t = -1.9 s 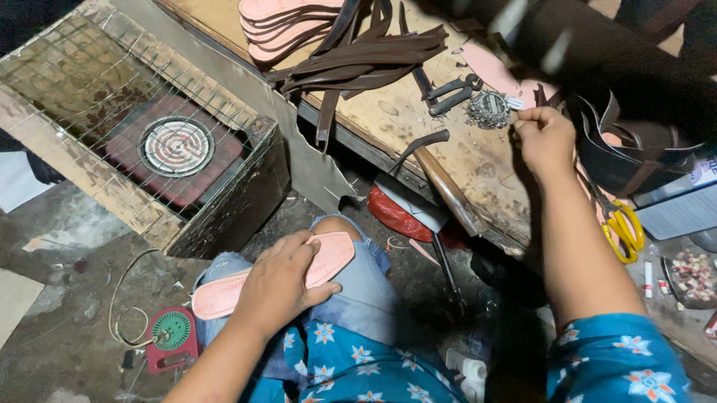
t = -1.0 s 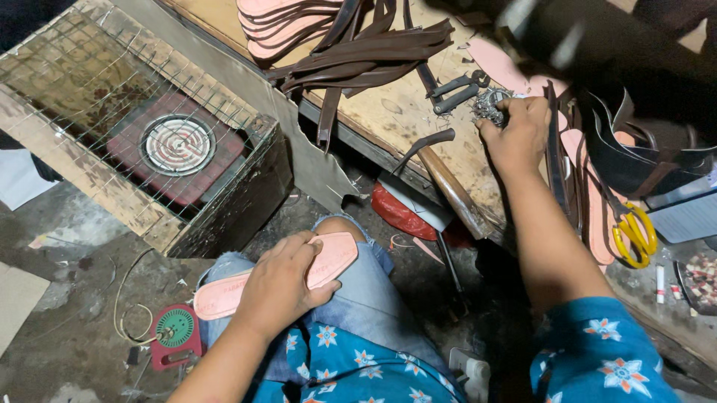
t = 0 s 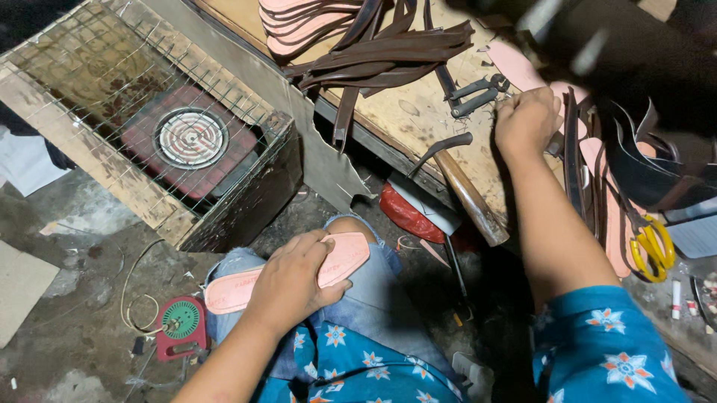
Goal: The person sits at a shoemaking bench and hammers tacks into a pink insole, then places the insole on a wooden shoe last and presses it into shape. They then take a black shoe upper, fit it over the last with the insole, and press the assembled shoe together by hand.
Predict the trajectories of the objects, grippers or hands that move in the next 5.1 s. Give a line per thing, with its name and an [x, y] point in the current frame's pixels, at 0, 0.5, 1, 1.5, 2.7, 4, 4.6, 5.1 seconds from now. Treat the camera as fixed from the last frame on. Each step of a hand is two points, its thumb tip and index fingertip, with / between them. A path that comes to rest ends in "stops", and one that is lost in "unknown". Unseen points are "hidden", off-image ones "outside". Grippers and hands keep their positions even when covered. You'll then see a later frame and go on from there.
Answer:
wooden-handled cobbler's hammer: [462, 185] [462, 185] [462, 185] [462, 185] [462, 185] [461, 184] [408, 286] [392, 281]
right hand: [504, 98]/[508, 103] [543, 102]/[541, 106] [505, 135]/[507, 134] [508, 134]/[514, 123] [351, 261]/[351, 256] [460, 217]/[486, 183] [402, 308]/[416, 290] [398, 309]/[408, 296]

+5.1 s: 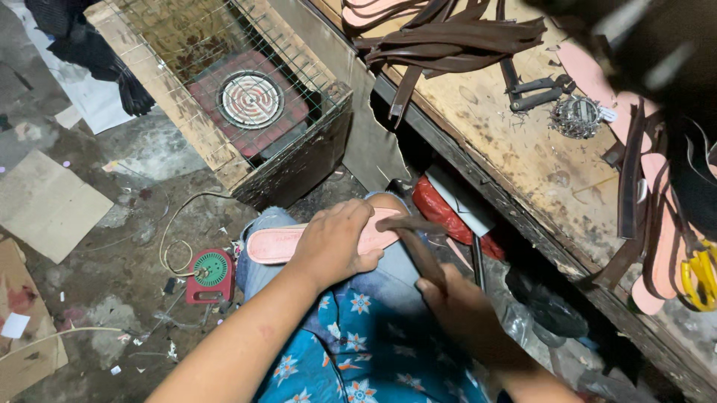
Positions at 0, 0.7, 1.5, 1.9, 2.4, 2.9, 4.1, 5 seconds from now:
wooden shoe last with pink insole: [325, 237] [326, 233] [310, 269] [312, 273] [321, 274] [292, 274] [275, 273] [263, 272]
wooden-handled cobbler's hammer: [423, 257] [485, 223] [521, 194] stops
yellow-handled scissors: [697, 255] [697, 255] [697, 255] [563, 258] [421, 261] [412, 309] [406, 318] [421, 299]
left hand: [379, 255]/[369, 212] [381, 253]/[373, 214] [317, 225]/[323, 196] [320, 230]/[331, 207] [330, 235]/[334, 209] [269, 206]/[292, 200] [225, 202]/[284, 193] [225, 213]/[236, 206]
right hand: [425, 285]/[436, 276] [483, 256]/[494, 235] unknown

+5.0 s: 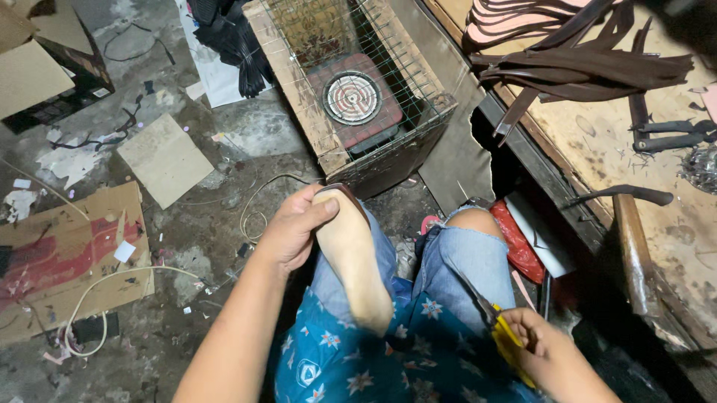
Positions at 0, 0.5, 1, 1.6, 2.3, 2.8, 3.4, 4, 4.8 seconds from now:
wooden shoe last with pink insole: [353, 260] [396, 260] [409, 269] [370, 267] [387, 270] [401, 288] [412, 286] [423, 293] [488, 313]
yellow-handled scissors: [499, 325] [445, 301] [459, 292] [435, 299] [441, 277] [459, 263] [474, 266] [496, 273] [575, 319]
left hand: [334, 199]/[341, 195] [368, 173]/[381, 178] [366, 187]/[411, 195] [347, 193]/[387, 186] [377, 212]/[386, 190] [386, 220]/[405, 203] [402, 220]/[421, 208] [421, 230]/[439, 218] [532, 299]/[541, 286]
right hand: [506, 347]/[502, 323] [436, 333]/[423, 289] [455, 302]/[419, 293] [432, 334]/[409, 298] [427, 294]/[425, 269] [427, 294]/[450, 244] [440, 299]/[463, 257] [445, 303]/[482, 269] [504, 347]/[532, 299]

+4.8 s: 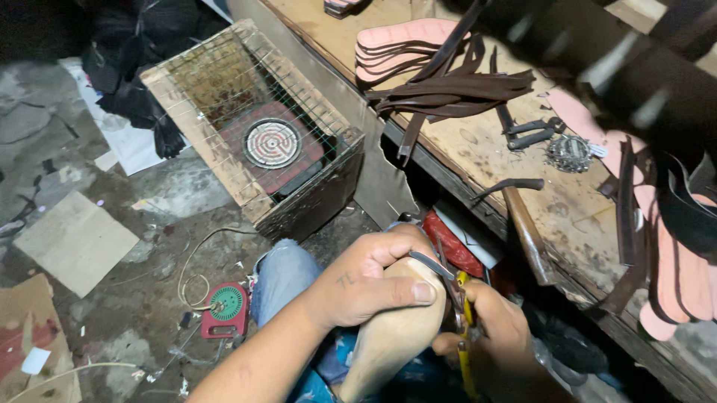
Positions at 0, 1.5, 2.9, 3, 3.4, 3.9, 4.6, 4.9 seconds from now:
wooden shoe last with pink insole: [398, 319] [381, 300] [387, 303] [388, 303] [388, 305] [377, 299] [361, 296] [340, 266]
yellow-handled scissors: [463, 305] [451, 290] [439, 272] [440, 273] [434, 280] [434, 291] [540, 250] [596, 245]
left hand: [428, 297]/[437, 283] [362, 213]/[381, 210] [379, 224]/[395, 218] [380, 225]/[396, 219] [374, 222]/[392, 218] [357, 240]/[377, 208] [336, 300]/[374, 227] [350, 285]/[357, 216]
right hand: [437, 346]/[452, 295] [431, 319]/[452, 287] [425, 297]/[445, 270] [427, 297]/[445, 270] [430, 291]/[440, 280] [414, 315]/[412, 314] [519, 266]/[552, 257] [584, 258]/[615, 264]

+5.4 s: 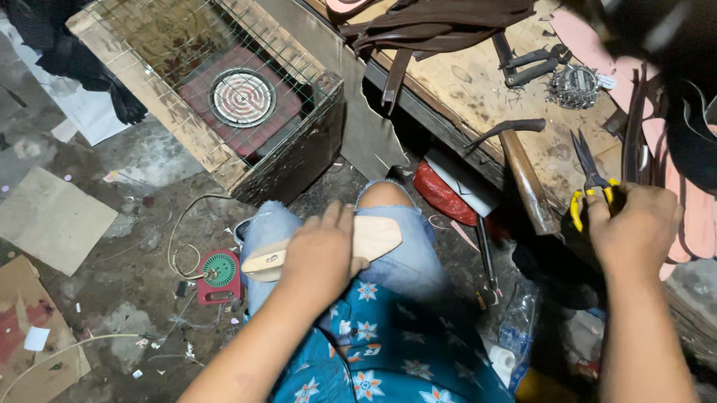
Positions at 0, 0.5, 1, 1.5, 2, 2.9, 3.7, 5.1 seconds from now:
wooden shoe last with pink insole: [323, 246] [336, 259] [347, 239] [351, 243] [349, 244] [346, 244] [332, 244] [354, 242]
black shoe upper with brown trim: hidden hidden outside outside outside [663, 57] [435, 168] outside
left hand: [361, 267]/[345, 205] [317, 302]/[311, 244] [321, 267]/[316, 230] [328, 273]/[320, 238] [330, 271]/[313, 238] [315, 255]/[308, 224] [307, 267]/[318, 258] [279, 253]/[294, 230]
right hand: [592, 201]/[615, 196] [454, 236]/[460, 216] outside/[492, 374] outside/[576, 402] outside [686, 149]/[681, 147] [444, 275]/[430, 244] outside

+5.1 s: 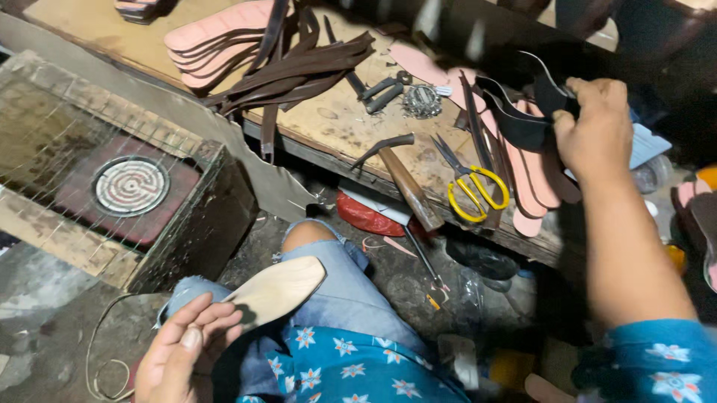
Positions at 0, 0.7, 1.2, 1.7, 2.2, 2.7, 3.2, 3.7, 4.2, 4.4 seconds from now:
wooden shoe last with pink insole: [272, 293] [267, 300] [267, 294] [256, 292] stops
black shoe upper with brown trim: [704, 229] outside [668, 216] [430, 225] [338, 295] [183, 307] outside [84, 232] [110, 176] [104, 176]
black shoe upper with brown trim: hidden outside [673, 231] [436, 227] [403, 266] [410, 171] [346, 46] [351, 42] stops
left hand: [189, 333]/[205, 303] [223, 287]/[210, 266] [231, 292]/[218, 269] [306, 314]/[297, 281] [299, 319]/[296, 282] [126, 399]/[161, 351] outside [33, 252]/[30, 255] [62, 193]/[77, 188] [72, 187]/[68, 186]
right hand: [563, 118]/[574, 95] [714, 302]/outside outside [509, 282]/[480, 240] [396, 324]/[354, 313] [429, 175]/[426, 160] [362, 65]/[351, 45] [292, 232]/[285, 230] [295, 225]/[292, 226] [298, 225]/[296, 227]

